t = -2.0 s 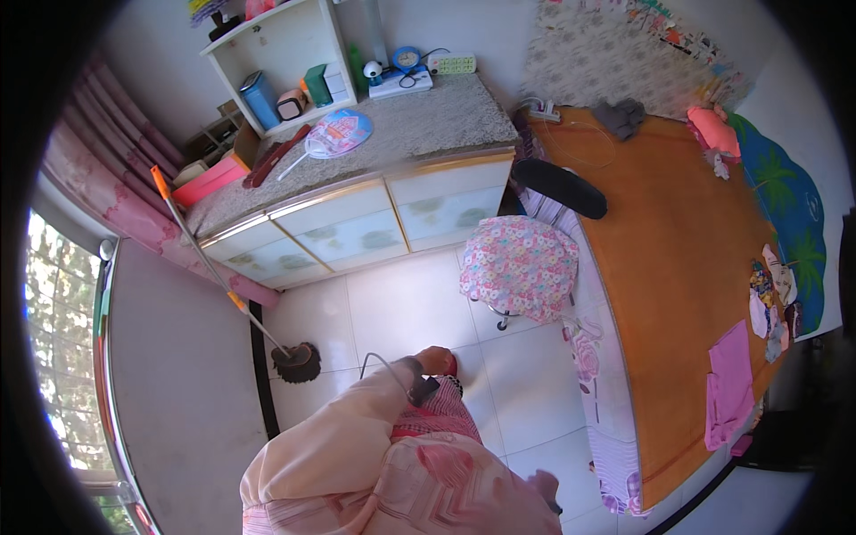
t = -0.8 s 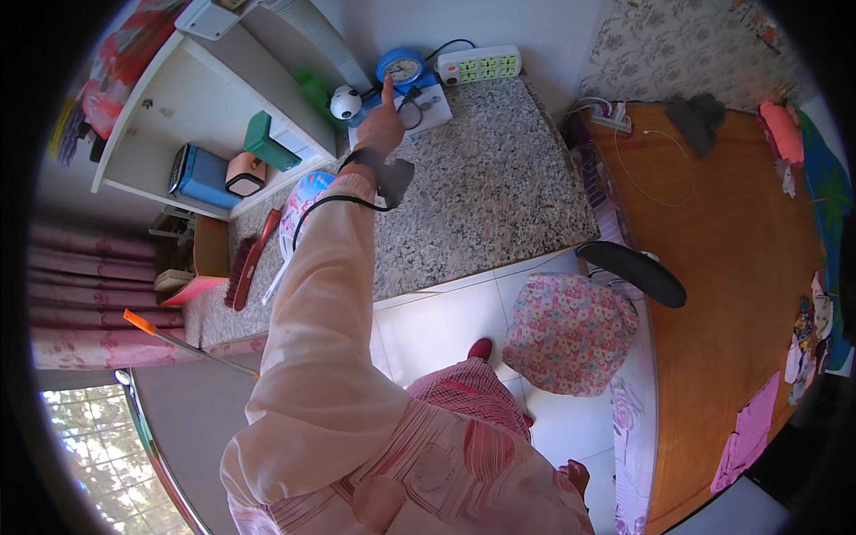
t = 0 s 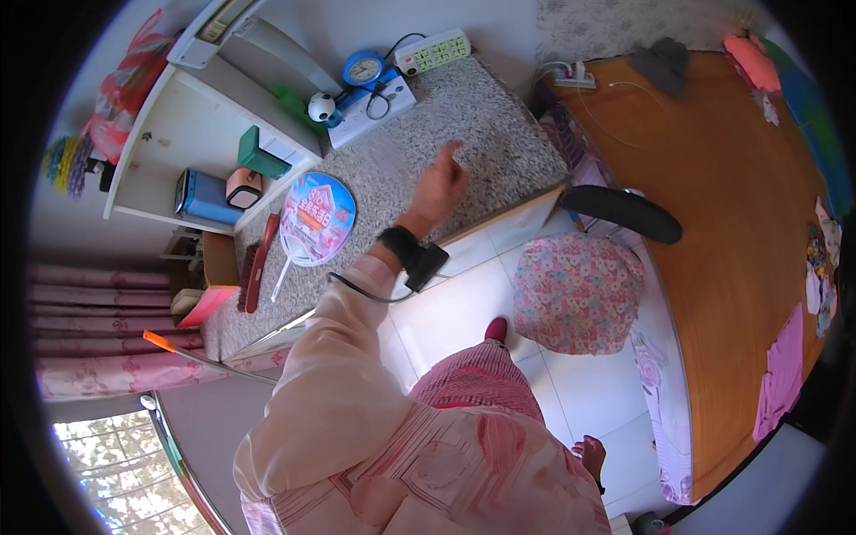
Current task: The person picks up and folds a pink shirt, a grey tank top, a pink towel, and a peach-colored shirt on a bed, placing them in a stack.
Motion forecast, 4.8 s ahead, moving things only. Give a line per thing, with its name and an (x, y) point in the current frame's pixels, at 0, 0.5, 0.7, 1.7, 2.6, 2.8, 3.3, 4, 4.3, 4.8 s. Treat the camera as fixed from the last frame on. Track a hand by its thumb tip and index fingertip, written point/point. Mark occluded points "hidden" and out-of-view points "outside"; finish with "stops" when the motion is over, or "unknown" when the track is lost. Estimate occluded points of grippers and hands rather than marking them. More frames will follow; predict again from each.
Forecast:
left hand: (464, 174)/(459, 146) (550, 387)/(554, 373) (568, 403)/(573, 392) (665, 479)/(665, 475) (677, 474)/(675, 469) (699, 466)/(695, 463) (743, 445)/(741, 442) (759, 426)/(759, 417) (768, 413)/(768, 405) (761, 414)/(756, 413)
right hand: (586, 440)/(583, 437) (566, 503)/(564, 500) (555, 517)/(552, 515) outside outside outside/(691, 534) (732, 497)/(728, 497) (790, 409)/(788, 408) (795, 389)/(793, 387) (790, 379)/(787, 381)

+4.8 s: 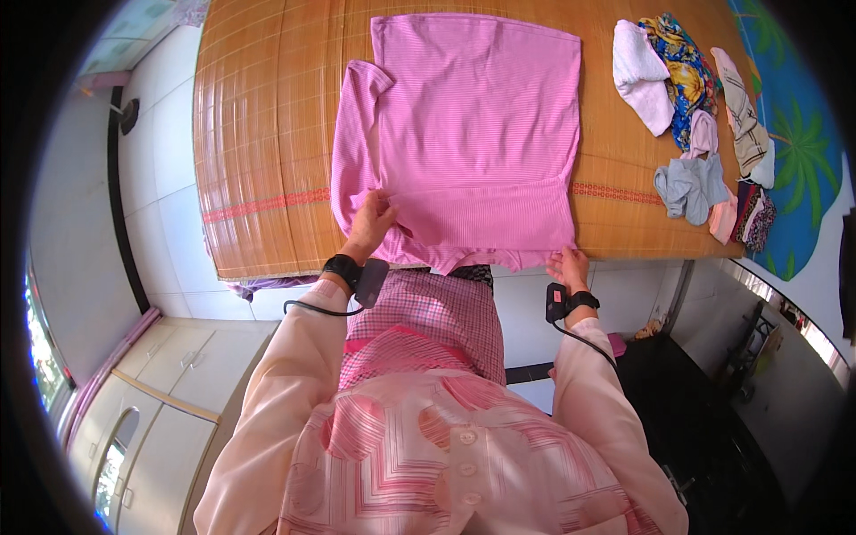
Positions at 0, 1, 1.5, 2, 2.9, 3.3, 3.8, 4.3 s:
pink long-sleeved shirt: (468, 144) (475, 148) (472, 136) (475, 136) (483, 145) (493, 149) (486, 144) (493, 153)
left hand: (399, 206)/(389, 196) (404, 224)/(412, 214) (362, 165)/(359, 156) (362, 95)/(350, 96) (249, 262)/(243, 263) (513, 245)/(496, 224) (451, 281)/(448, 278) (395, 238)/(408, 228)
right hand: (563, 244)/(559, 248) (569, 181)/(579, 186) (498, 210)/(500, 213) (483, 219)/(486, 220) (515, 220)/(514, 216) (554, 206)/(528, 216) (537, 208)/(537, 204) (571, 242)/(560, 229)

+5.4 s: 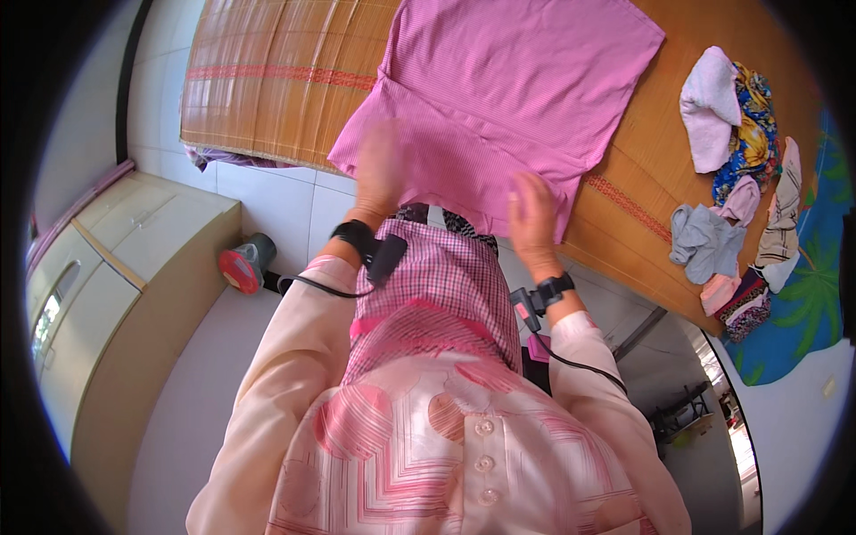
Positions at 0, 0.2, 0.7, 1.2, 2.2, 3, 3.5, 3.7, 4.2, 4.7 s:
pink long-sleeved shirt: (498, 102) (497, 106) (491, 100) (494, 102) (494, 100) (498, 96) (503, 91) (500, 94) (481, 135) (505, 91)
left hand: (405, 150)/(400, 122) (443, 147)/(444, 110) (414, 138)/(416, 100) (403, 124)/(397, 85) (425, 148)/(423, 105) (380, 126)/(369, 90) (378, 136)/(361, 131) (373, 136)/(365, 138) (343, 184)/(345, 163) (377, 74)/(389, 78)
right hand: (513, 194)/(517, 173) (461, 182)/(465, 153) (492, 193)/(509, 164) (540, 203)/(564, 183) (523, 191)/(539, 163) (540, 197)/(569, 178) (551, 211)/(562, 215) (555, 217)/(559, 215) (551, 268)/(564, 253) (585, 173)/(581, 170)

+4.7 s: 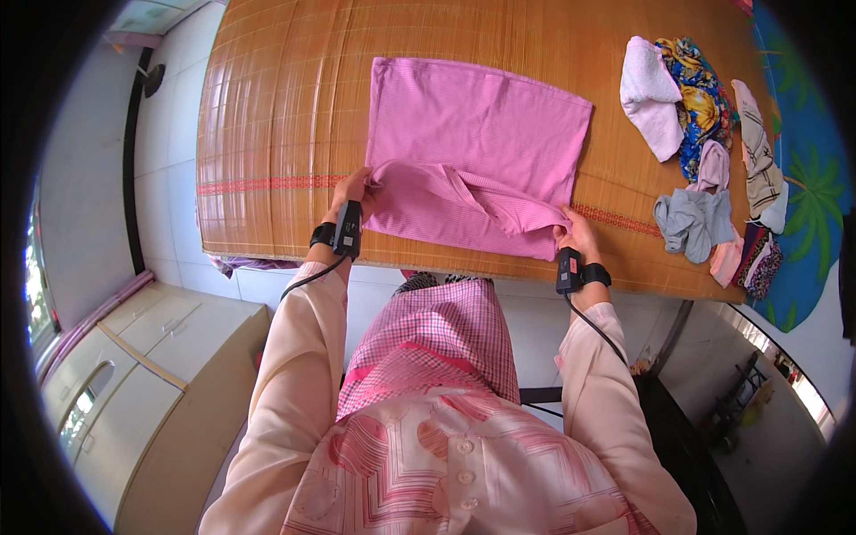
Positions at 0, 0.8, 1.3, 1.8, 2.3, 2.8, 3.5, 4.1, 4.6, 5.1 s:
pink long-sleeved shirt: (475, 158) (477, 157) (476, 159) (476, 157) (472, 159) (469, 225) (469, 213) (501, 207) (479, 212) (477, 210)
left hand: (366, 170)/(377, 172) (372, 170)/(365, 165) (359, 162)/(360, 162) (400, 238)/(404, 210) (381, 220)/(388, 206) (378, 258)/(379, 250) (379, 200)/(362, 192) (406, 202)/(395, 197) (377, 209)/(374, 208) (394, 206)/(377, 206)
right hand: (564, 205)/(560, 204) (573, 206)/(573, 203) (577, 200)/(578, 200) (533, 260)/(537, 227) (551, 247)/(543, 235) (558, 287)/(552, 279) (552, 238)/(565, 236) (585, 226)/(589, 220) (569, 232)/(569, 229) (561, 230)/(566, 219)

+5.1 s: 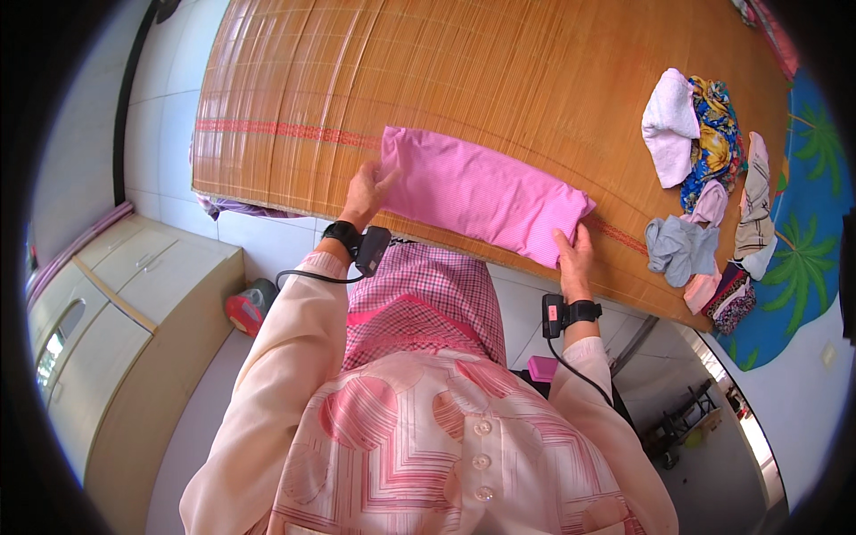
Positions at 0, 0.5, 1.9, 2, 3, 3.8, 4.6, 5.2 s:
pink long-sleeved shirt: (481, 193) (469, 188) (461, 182) (451, 178) (439, 191) (635, 356) (665, 338) (764, 329)
left hand: (400, 172)/(381, 168) (394, 182)/(381, 176) (395, 167)/(397, 167) (407, 166)/(416, 174) (405, 175)/(391, 174) (609, 304)/(595, 303) (631, 300)/(622, 292) (654, 282)/(648, 281)
right hand: (558, 229)/(564, 219) (532, 220)/(546, 202) (509, 214)/(518, 200) (486, 213)/(495, 197) (456, 209)/(454, 203) (645, 371)/(642, 352) (675, 349)/(672, 336) (753, 342)/(754, 329)

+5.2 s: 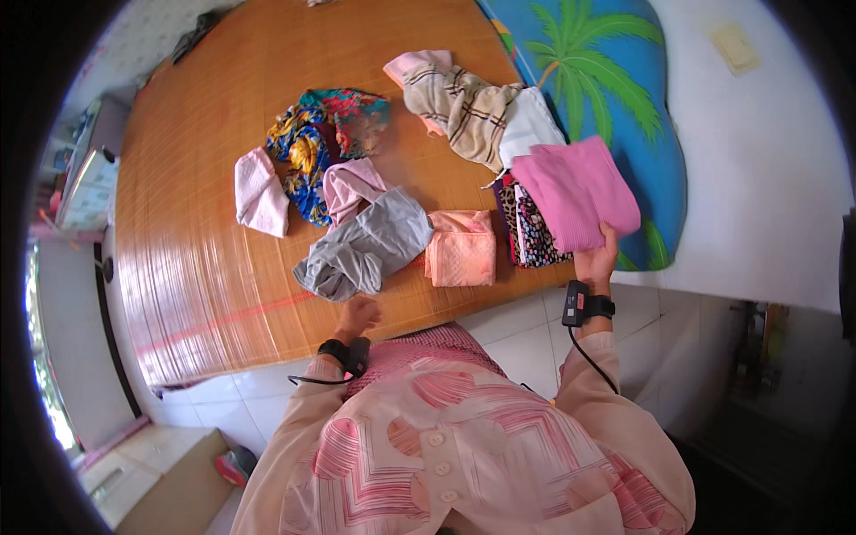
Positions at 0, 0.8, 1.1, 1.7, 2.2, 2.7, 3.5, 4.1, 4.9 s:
pink long-sleeved shirt: (576, 191) (571, 211) (569, 211) (573, 203) (567, 207) (578, 207) stops
beige plaid and peach clothes bundle: (455, 104) (455, 104) (455, 104) (455, 104) (455, 104) (455, 104) (456, 98) (445, 88) (304, 109)
left hand: (373, 304)/(375, 307) (360, 309)/(361, 311) (356, 316)/(357, 317) (351, 336)/(350, 336) (356, 303)/(354, 302) (334, 322)/(334, 327) (321, 396)/(323, 397) (344, 422)/(343, 420) (346, 403)/(348, 403)
right hand: (602, 224)/(596, 208) (587, 251)/(580, 249) (588, 227)/(606, 222) (559, 204)/(574, 188) (562, 209)/(578, 192) (531, 266)/(541, 250) (455, 153)/(457, 147) (425, 103)/(429, 108) (296, 112)/(301, 110)

